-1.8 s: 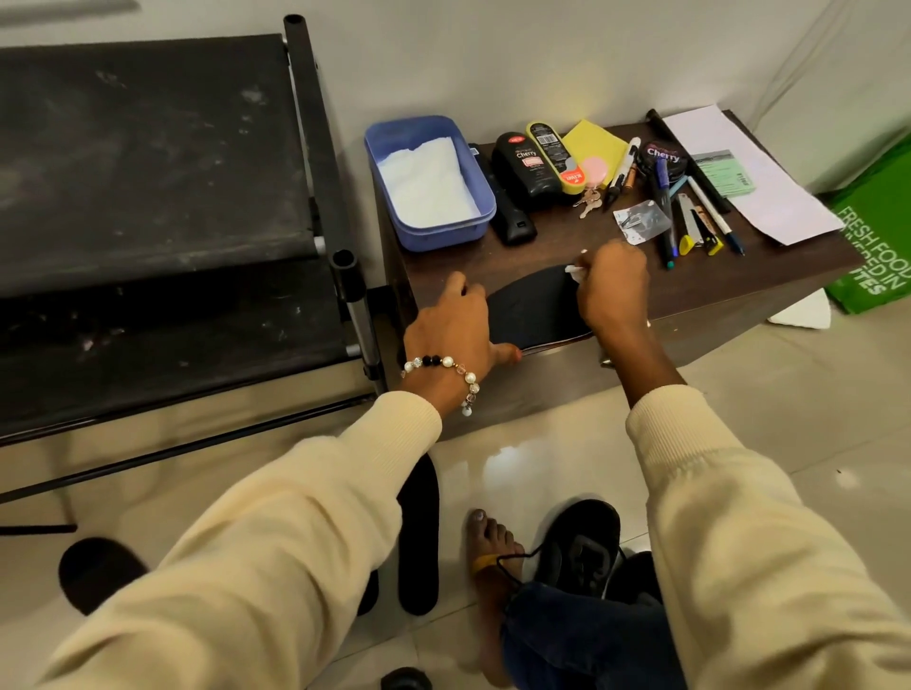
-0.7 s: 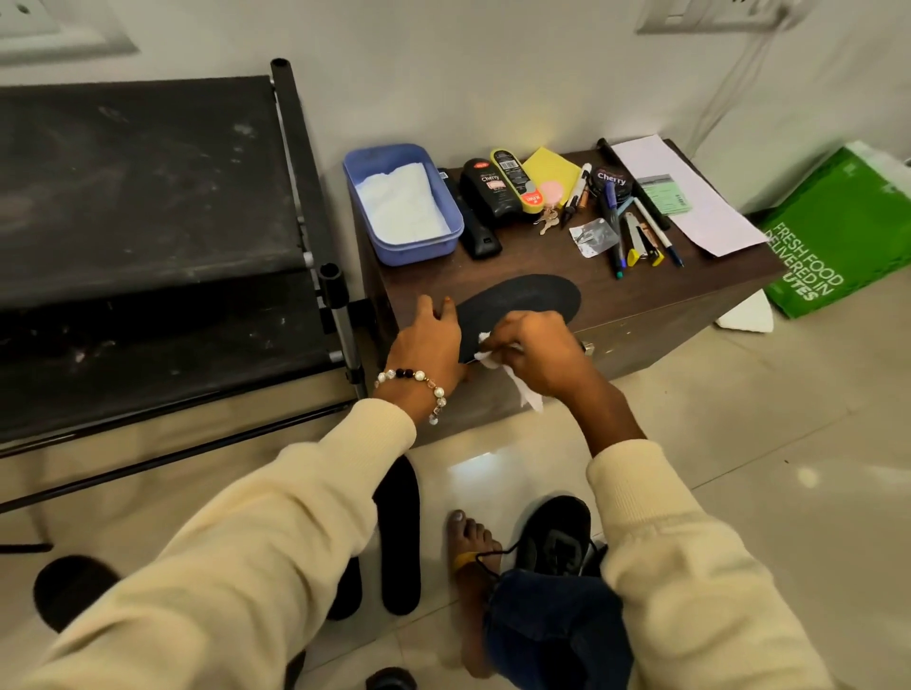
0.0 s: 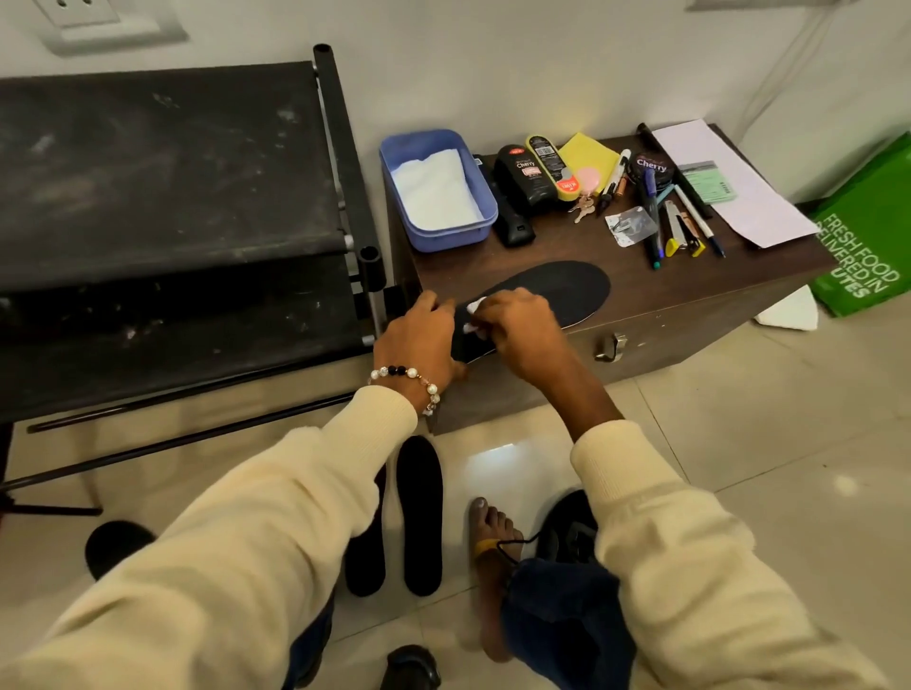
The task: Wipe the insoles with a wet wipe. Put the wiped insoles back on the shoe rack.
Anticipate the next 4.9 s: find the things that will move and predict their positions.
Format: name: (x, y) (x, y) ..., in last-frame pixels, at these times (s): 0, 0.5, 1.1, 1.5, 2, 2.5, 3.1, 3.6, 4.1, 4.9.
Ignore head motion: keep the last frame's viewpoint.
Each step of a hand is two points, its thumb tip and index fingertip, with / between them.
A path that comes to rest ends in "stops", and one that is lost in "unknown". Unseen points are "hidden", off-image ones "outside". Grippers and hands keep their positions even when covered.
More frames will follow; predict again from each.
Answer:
black insole: (535, 296) (529, 319) outside outside outside (86, 636) outside stops
white wet wipe: (475, 309) (575, 379) (359, 499) outside (100, 609) (182, 624) (80, 554) (238, 415) (514, 313) (496, 295)
left hand: (463, 368)/(450, 305) (516, 410)/(454, 344) (132, 522)/(118, 519) outside outside outside/(101, 680) outside/(26, 592) (181, 467)/(190, 444) (430, 390)/(437, 394) (334, 524)/(343, 525)
right hand: (483, 320)/(472, 308) (583, 332)/(585, 346) (266, 428)/(254, 468) outside (2, 646)/(8, 636) (123, 647)/(131, 623) (31, 566)/(36, 536) (210, 401)/(223, 388) (528, 314)/(537, 305) (441, 491)/(441, 502)

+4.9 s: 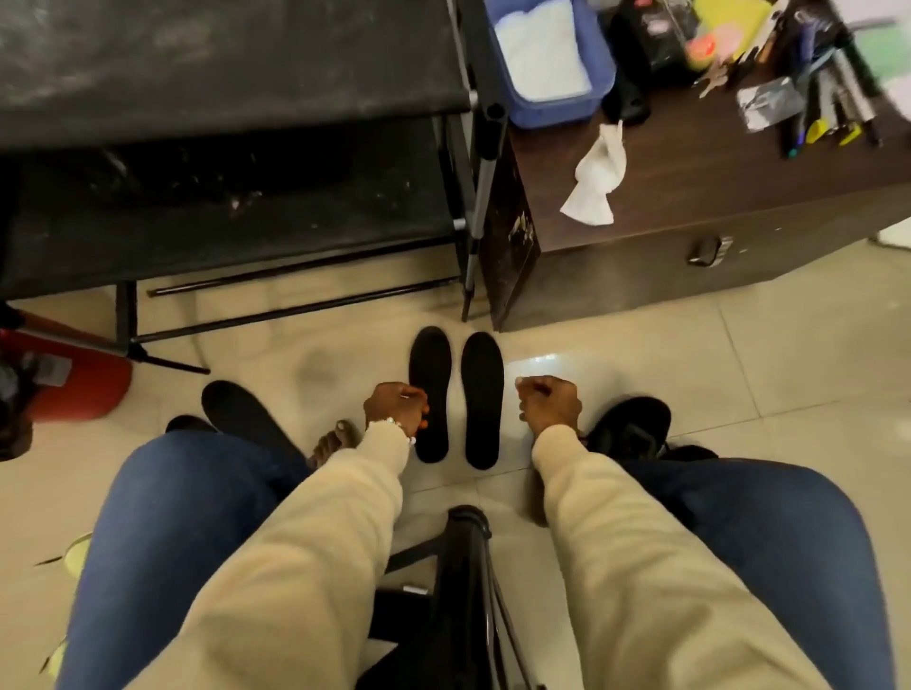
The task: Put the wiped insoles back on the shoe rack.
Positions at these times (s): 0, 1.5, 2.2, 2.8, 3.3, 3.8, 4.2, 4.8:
black insole: (188, 425) (188, 425) (188, 425) (188, 425) (188, 425) (188, 425) (195, 466) (212, 464)
black insole: (252, 423) (252, 423) (252, 423) (252, 423) (252, 423) (252, 423) (229, 434) (242, 431)
black insole: (431, 394) (394, 402) (293, 270) (308, 210) (296, 204) stops
black insole: (483, 398) (480, 418) (390, 254) (375, 201) (360, 197) stops
left hand: (418, 397)/(425, 399) (389, 442)/(383, 433) (267, 318)/(270, 289) (282, 216)/(282, 211) (243, 210)/(244, 199) (119, 426)/(128, 411) (197, 470)/(190, 479) (221, 466)/(209, 484)
right hand: (514, 380)/(514, 389) (499, 442)/(503, 445) (404, 293)/(418, 262) (376, 200)/(385, 184) (375, 181)/(390, 186) (201, 391)/(195, 393) (246, 446)/(264, 427) (253, 446)/(270, 426)

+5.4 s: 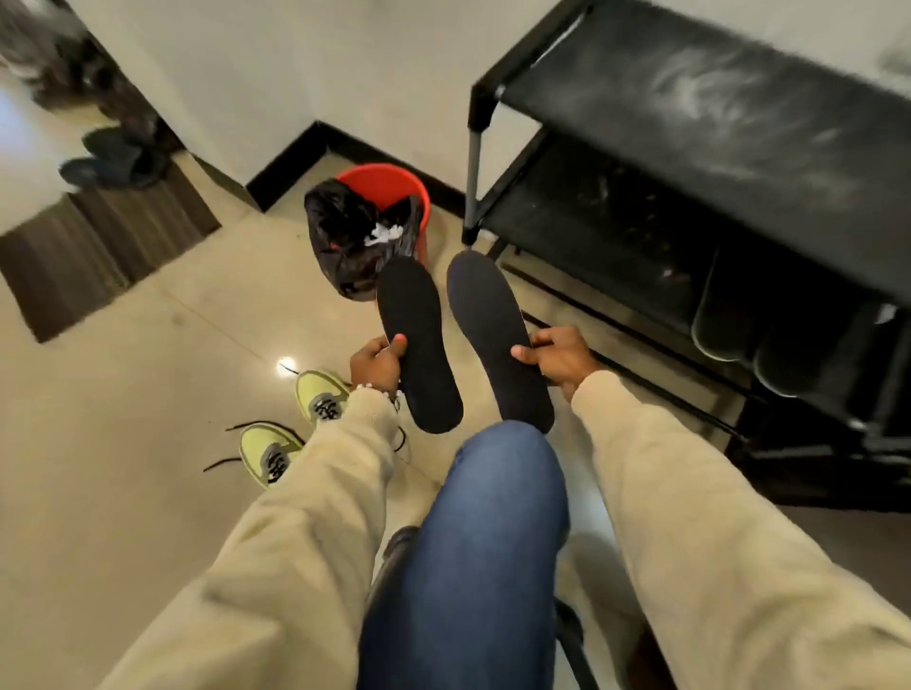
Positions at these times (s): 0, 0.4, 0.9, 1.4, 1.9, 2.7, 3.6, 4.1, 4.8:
black insole: (419, 344) (538, 323) (607, 257) (591, 243) (598, 236) stops
black insole: (500, 341) (635, 329) (653, 287) (638, 271) (641, 264) (651, 266) stops
left hand: (405, 340)/(407, 351) (495, 307)/(504, 306) (588, 225)/(581, 215) (584, 208)/(577, 198) (579, 205)/(572, 195) (724, 379)/(737, 371) outside outside outside
right hand: (511, 351)/(519, 357) (654, 345)/(648, 335) (666, 293)/(676, 279) (669, 265)/(690, 257) (666, 279)/(685, 271) (870, 475)/(851, 478) outside outside outside

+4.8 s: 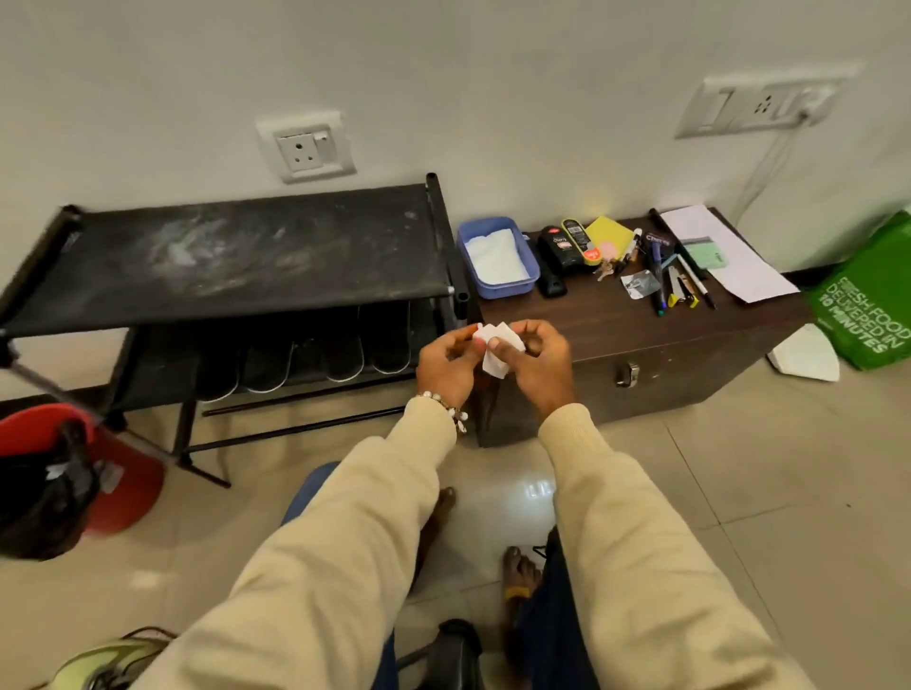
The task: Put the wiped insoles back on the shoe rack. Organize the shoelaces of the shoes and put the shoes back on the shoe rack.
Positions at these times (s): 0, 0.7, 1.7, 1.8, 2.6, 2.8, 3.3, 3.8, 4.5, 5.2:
white wet wipe: (497, 346) (97, 482) outside outside hidden hidden hidden hidden hidden hidden
black lace-up sneaker: hidden hidden hidden hidden hidden hidden (666, 579) (654, 605) (681, 619) (647, 451)
left hand: (480, 344)/(477, 329) (64, 483)/(58, 477) outside outside (383, 393)/(394, 383) (476, 425)/(487, 420) (559, 512)/(567, 506) (608, 611)/(616, 606) (642, 636)/(635, 616) (606, 451)/(602, 444)
right hand: (493, 340)/(506, 328) (85, 483)/(75, 458) (29, 469)/(16, 468) (15, 460)/outside (428, 380)/(416, 375) (527, 411)/(517, 408) (603, 536)/(596, 535) (650, 649)/(668, 662) (691, 657)/(687, 655) (668, 474)/(669, 480)

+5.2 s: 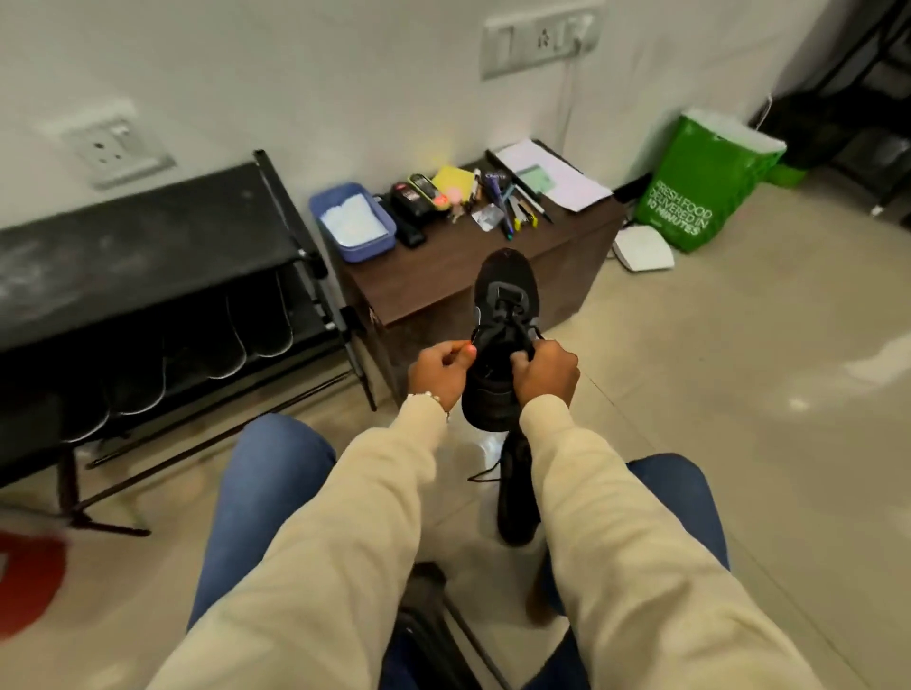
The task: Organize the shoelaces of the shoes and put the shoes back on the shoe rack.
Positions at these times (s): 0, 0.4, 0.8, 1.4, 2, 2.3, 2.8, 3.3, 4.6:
black lace-up sneaker: (501, 339) (424, 286) (412, 274) stops
left hand: (472, 350)/(472, 348) (406, 289)/(402, 288) (394, 278)/(390, 271) (401, 251)/(409, 243) (407, 248)/(406, 244) (401, 243)/(405, 246) (405, 255)/(411, 247) (397, 252)/(403, 254) (399, 261)/(403, 256)
right hand: (525, 353)/(530, 359) (445, 292)/(454, 302) (425, 273)/(435, 284) (435, 247)/(428, 241) (431, 252)/(425, 251) (434, 248)/(429, 248) (429, 256)/(422, 248) (436, 257)/(428, 257) (428, 258)/(422, 255)

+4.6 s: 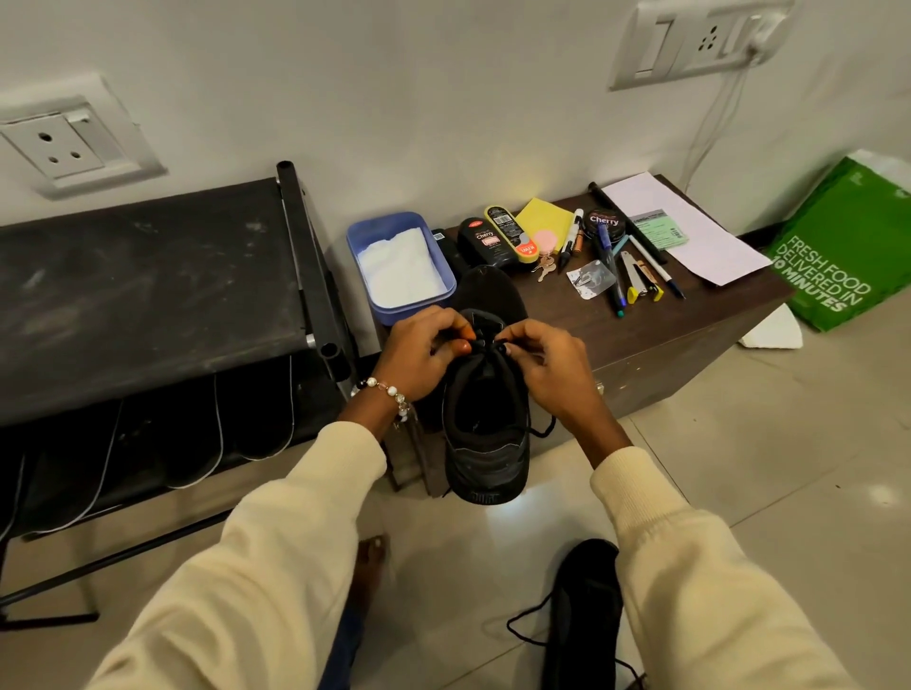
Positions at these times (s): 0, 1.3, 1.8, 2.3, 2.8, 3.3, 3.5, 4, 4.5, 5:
left hand: (461, 345)/(468, 339) (477, 346)/(481, 334) (480, 337)/(475, 346) (474, 344)/(485, 338) (457, 325)/(466, 325) (469, 360)/(464, 361) (457, 335)/(449, 348) (473, 347)/(471, 341) (466, 351)/(470, 348) (426, 347)/(433, 347)
right hand: (507, 348)/(497, 341) (510, 347)/(496, 334) (529, 334)/(517, 336) (518, 346)/(510, 340) (534, 337)/(524, 339) (521, 354)/(518, 356) (537, 341)/(527, 354) (521, 345)/(522, 352) (528, 343)/(527, 352) (534, 346)/(525, 351)

